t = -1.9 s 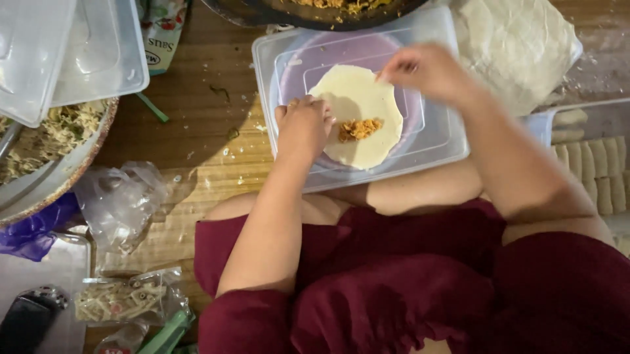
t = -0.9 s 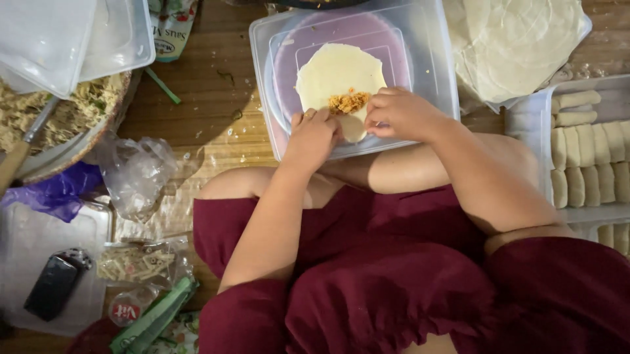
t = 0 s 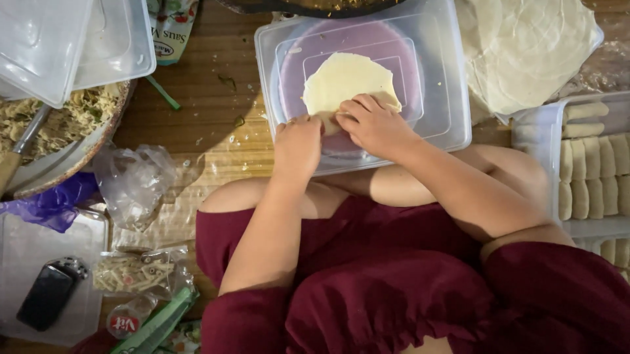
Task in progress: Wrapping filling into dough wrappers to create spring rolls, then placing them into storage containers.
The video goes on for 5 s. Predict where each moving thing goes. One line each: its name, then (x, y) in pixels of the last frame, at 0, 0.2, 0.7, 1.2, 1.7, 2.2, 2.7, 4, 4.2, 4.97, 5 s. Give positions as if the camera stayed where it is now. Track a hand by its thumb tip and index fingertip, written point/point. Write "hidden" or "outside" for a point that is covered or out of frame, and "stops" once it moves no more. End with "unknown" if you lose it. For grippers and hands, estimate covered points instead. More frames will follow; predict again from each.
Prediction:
dough wrapper for a spring roll: (348, 90) (346, 91) (356, 89) (347, 88) (346, 86) (337, 83) (348, 85) (361, 62) (365, 55) (373, 49) (373, 49)
left hand: (318, 136)/(318, 135) (320, 125)/(324, 126) (347, 130)/(350, 118) (350, 133)/(345, 111) (345, 130)/(346, 113) (346, 137)/(346, 119) (350, 135)/(346, 114) (344, 88)/(348, 71) (341, 77)/(340, 63) (367, 70)/(360, 40) (366, 69)/(360, 40)
right hand: (349, 131)/(341, 119) (371, 122)/(361, 101) (392, 105)/(390, 99) (371, 118)/(370, 112) (359, 119)/(360, 105) (335, 90)/(343, 87) (365, 115)/(364, 98) (378, 84)/(364, 68) (380, 68)/(371, 51) (400, 65)/outside (396, 76)/(399, 6)

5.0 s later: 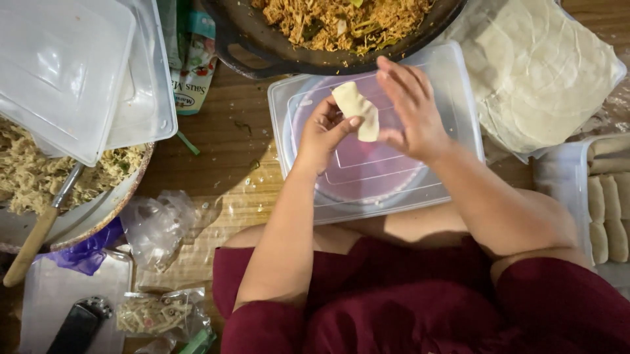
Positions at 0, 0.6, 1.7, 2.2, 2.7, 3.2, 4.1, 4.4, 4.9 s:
dough wrapper for a spring roll: (357, 111) (344, 114) (362, 105) outside outside outside hidden hidden hidden
left hand: (357, 123)/(350, 98) (292, 112)/(342, 93) (318, 125)/(353, 94) (354, 108)/(353, 96) (377, 92)/(379, 83) (312, 97)/(311, 88) (315, 121)/(315, 106) (314, 126)/(316, 112) (327, 122)/(330, 108)
right hand: (378, 133)/(376, 76) (356, 163)/(344, 94) (367, 135)/(373, 97) outside outside outside (466, 44)/(475, 27) (475, 29)/(480, 23) (470, 47)/(469, 40)

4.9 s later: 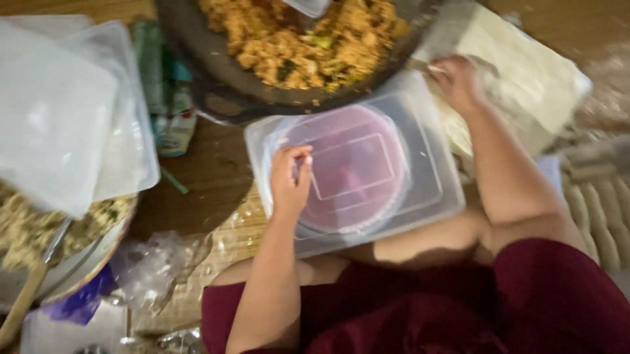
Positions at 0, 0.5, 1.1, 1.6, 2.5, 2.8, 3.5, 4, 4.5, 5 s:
dough wrapper for a spring roll: (472, 90) (478, 117) (334, 194) (331, 221) (327, 161) (329, 160) (317, 170) stops
portion of orange shredded filling: hidden hidden hidden hidden hidden hidden hidden (372, 32) (330, 167) (334, 176)
left hand: (309, 162)/(310, 150) (311, 162)/(311, 150) (327, 180)/(333, 179) (320, 192)/(320, 191) (326, 222)/(320, 209) (351, 240)/(341, 194) (311, 170)/(309, 154) (303, 160)/(298, 146) (300, 156)/(296, 146) (320, 189)/(318, 176)
right hand: (440, 77)/(438, 71) (496, 82)/(494, 82) (364, 177)/(362, 161) (374, 188)/(374, 190) (378, 202)/(373, 194) (391, 219)/(379, 202) (378, 63)/(377, 43) (372, 40)/(376, 30) (344, 163)/(339, 152) (331, 190)/(328, 163)

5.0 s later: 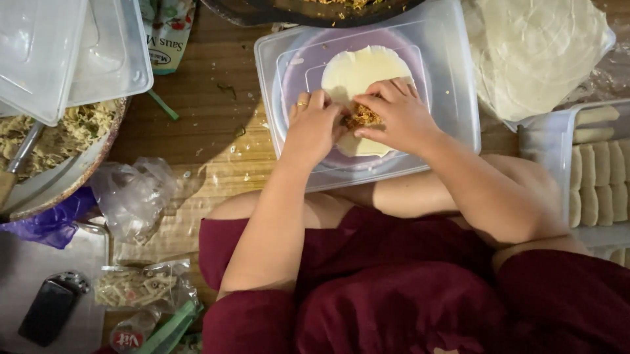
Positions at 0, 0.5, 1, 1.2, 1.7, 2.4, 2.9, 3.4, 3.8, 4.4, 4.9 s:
portion of orange shredded filling: (362, 117) (361, 117) (365, 113) (369, 109) (366, 113) (368, 120) (370, 113) (379, 113) (373, 112) (366, 111) (366, 114)
left hand: (343, 132)/(342, 116) (342, 125)/(338, 117) (345, 113)/(341, 113) (350, 112)/(344, 113) (337, 99)/(332, 102) (348, 117)/(346, 111) (368, 117)/(365, 103) (375, 118)/(368, 107) (356, 111)/(347, 103) (357, 128)/(349, 106) (356, 127)/(354, 107)
right hand: (359, 133)/(359, 100) (361, 121)/(362, 109) (350, 120)/(355, 100) (356, 117)/(358, 109) (363, 108)/(365, 107) (378, 45)/(380, 22) (381, 113)/(375, 104) (402, 80)/(399, 70) (416, 38)/(414, 32) (370, 125)/(368, 100) (386, 123)/(376, 105)

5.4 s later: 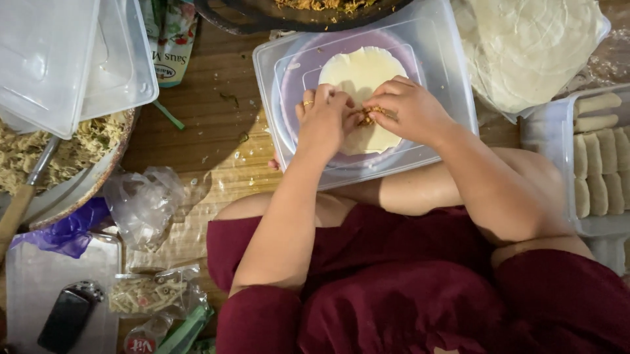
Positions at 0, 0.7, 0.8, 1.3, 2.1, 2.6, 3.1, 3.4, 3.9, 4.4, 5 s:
dough wrapper for a spring roll: (363, 98) (359, 86) (358, 85) (359, 86) (372, 81) (359, 80) (361, 81) stops
portion of orange shredded filling: (366, 116) (357, 107) hidden hidden hidden hidden hidden hidden hidden hidden hidden
left hand: (358, 122)/(348, 113) (347, 122)/(341, 120) (343, 111)/(337, 107) (335, 121)/(328, 113) (361, 126)/(364, 118) (360, 135)/(360, 112) (361, 124)/(362, 102) (376, 132)/(375, 101) (377, 132)/(377, 102) (364, 132)/(357, 108) (366, 101)/(347, 93)
right hand: (373, 115)/(371, 104) (381, 105)/(382, 102) (378, 98)/(378, 95) (363, 128)/(357, 107) (417, 112)/(420, 108) (386, 111)/(388, 111) (386, 113)/(380, 100) (393, 93)/(386, 78) (395, 84)/(382, 65) (376, 125)/(376, 102) (385, 95)/(385, 86)

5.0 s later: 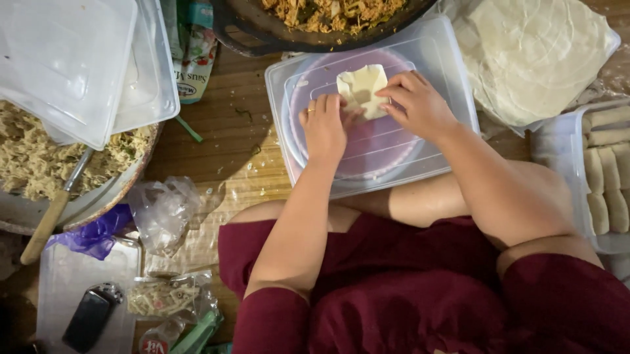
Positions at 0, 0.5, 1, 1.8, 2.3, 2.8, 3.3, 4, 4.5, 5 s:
dough wrapper for a spring roll: (362, 92) (361, 85) (360, 83) (370, 92) (376, 90) (356, 98) (365, 102) outside outside hidden
left hand: (364, 114)/(346, 106) (345, 100)/(343, 82) (350, 100)/(351, 83) (350, 90)/(346, 88) (354, 108)/(361, 86) (308, 90)/(360, 77) (299, 92)/(377, 81) (331, 65)/(353, 54) (321, 59)/(338, 45) (285, 68)/(286, 59)
right hand: (383, 108)/(383, 99) (381, 86)/(375, 81) (377, 94)/(368, 81) (390, 89)/(383, 82) (384, 94)/(382, 68) (352, 152)/(348, 86) (388, 140)/(380, 86) outside outside (613, 8)/outside

